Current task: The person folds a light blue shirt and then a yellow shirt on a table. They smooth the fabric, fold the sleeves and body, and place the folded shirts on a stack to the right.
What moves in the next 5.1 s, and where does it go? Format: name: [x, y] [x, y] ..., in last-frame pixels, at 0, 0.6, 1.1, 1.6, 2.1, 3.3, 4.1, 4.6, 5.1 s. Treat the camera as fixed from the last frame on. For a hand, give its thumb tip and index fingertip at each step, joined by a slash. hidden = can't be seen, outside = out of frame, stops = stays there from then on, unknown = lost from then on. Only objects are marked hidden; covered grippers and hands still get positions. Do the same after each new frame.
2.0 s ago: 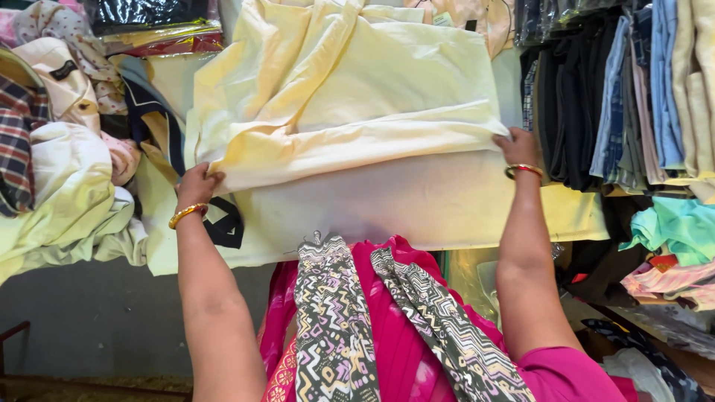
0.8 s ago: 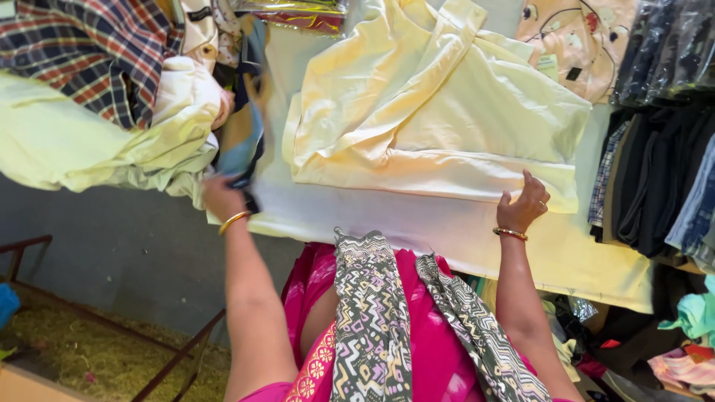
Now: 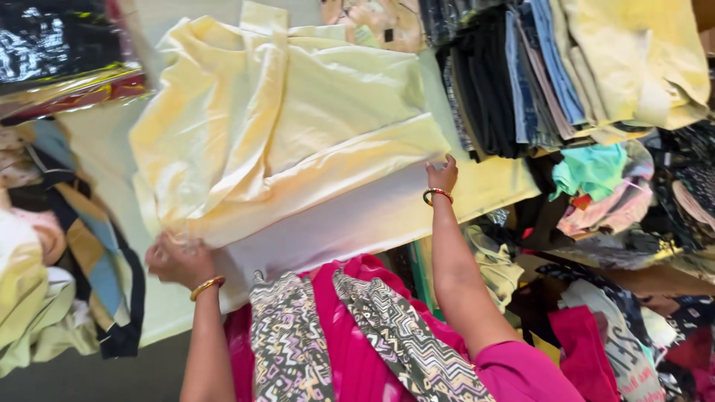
pale yellow long-sleeved shirt: [285, 128] [295, 137] [281, 138] [260, 139] [257, 146] [221, 134] [255, 144] [250, 144] [248, 145]
left hand: [197, 241]/[168, 231] [187, 254]/[132, 256] [295, 228]/[279, 209] [218, 249]/[184, 233] [221, 257]/[193, 239] [205, 227]/[181, 210] [160, 227]/[156, 220] [176, 243]/[164, 234] [173, 239]/[160, 230]
right hand: [426, 164]/[444, 152] [440, 157]/[457, 144] [335, 214]/[323, 197] [383, 165]/[396, 134] [352, 181]/[354, 149] [265, 28]/outside [370, 127]/[383, 119] [385, 145]/[392, 142] [388, 160]/[392, 155]

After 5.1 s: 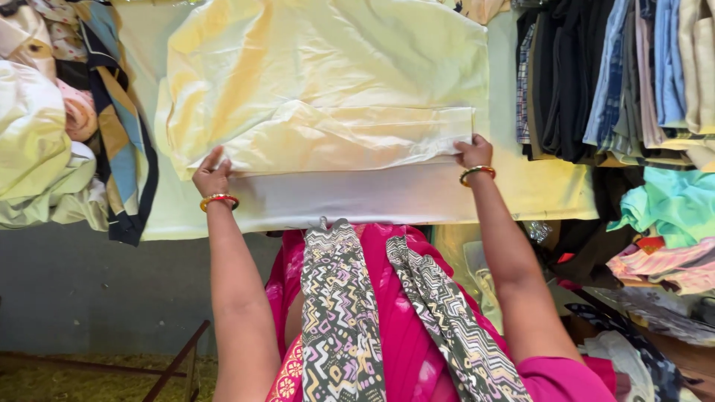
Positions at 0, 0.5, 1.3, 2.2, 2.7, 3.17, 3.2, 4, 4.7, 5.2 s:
pale yellow long-sleeved shirt: [324, 84] [323, 84] [328, 88] [324, 88] [315, 85] [324, 82] [323, 81] [323, 89] [330, 76] [337, 72]
left hand: [228, 158]/[218, 146] [223, 160]/[209, 147] [280, 155]/[266, 134] [204, 167]/[204, 154] [192, 175]/[197, 166] [191, 173]/[199, 163] [192, 173]/[199, 162] [346, 150]/[348, 125] [252, 149]/[233, 123] [250, 132]/[240, 116]
right hand: [457, 138]/[463, 134] [457, 137]/[472, 126] [370, 148]/[373, 115] [454, 137]/[483, 112] [462, 128]/[481, 106] [474, 116]/[490, 100] [473, 116]/[488, 101] [367, 138]/[365, 111] [420, 132]/[435, 103] [438, 110]/[446, 96]

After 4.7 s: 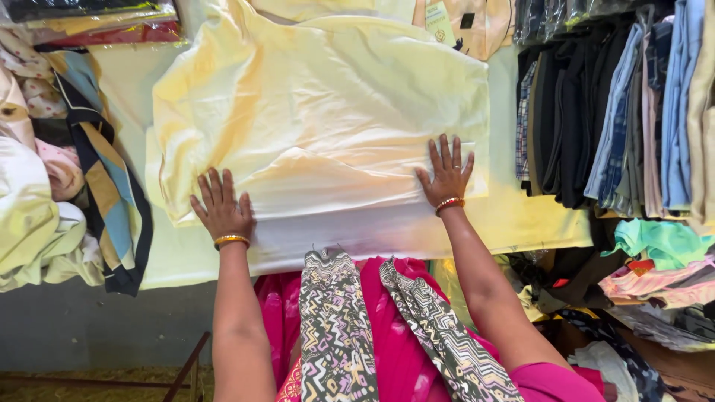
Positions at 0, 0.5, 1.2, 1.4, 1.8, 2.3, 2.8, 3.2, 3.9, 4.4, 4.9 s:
pale yellow long-sleeved shirt: [324, 117] [331, 113] [334, 113] [337, 110] [339, 111] [341, 146] [352, 146] [331, 140] [322, 128] [321, 134] [335, 134]
left hand: [246, 195]/[225, 170] [243, 178]/[232, 161] [245, 44]/[238, 44] [229, 27]/[228, 34] [233, 47]/[227, 44] [242, 164]/[239, 157] [217, 119]/[215, 100] [176, 113]/[169, 105] [320, 89]/[327, 88] [253, 131]/[252, 132] [218, 126]/[215, 133]
right hand: [416, 169]/[431, 141] [435, 148]/[442, 133] [440, 58]/[447, 46] [459, 33]/[470, 30] [480, 46]/[481, 43] [480, 142]/[472, 137] [476, 100]/[467, 83] [474, 90]/[484, 87] [381, 102]/[379, 64] [440, 112]/[442, 95] [397, 155]/[393, 134]

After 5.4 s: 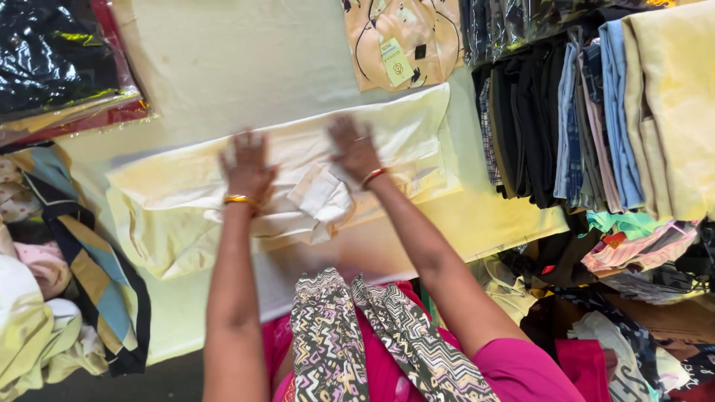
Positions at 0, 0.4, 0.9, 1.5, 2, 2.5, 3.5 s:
pale yellow long-sleeved shirt: [285, 179] [285, 179] [287, 174] [274, 195] [280, 189] [288, 179] [280, 179]
left hand: [276, 168]/[259, 134] [189, 156]/[162, 131] [174, 158]/[161, 135] [181, 207]/[190, 198] [179, 211]/[190, 202] [179, 209]/[193, 200] [172, 204]/[181, 198]
right hand: [334, 155]/[334, 123] [403, 122]/[422, 96] [383, 123]/[392, 100] [357, 239]/[356, 235] [403, 241]/[400, 252] [372, 241]/[370, 225] [376, 220]/[378, 206]

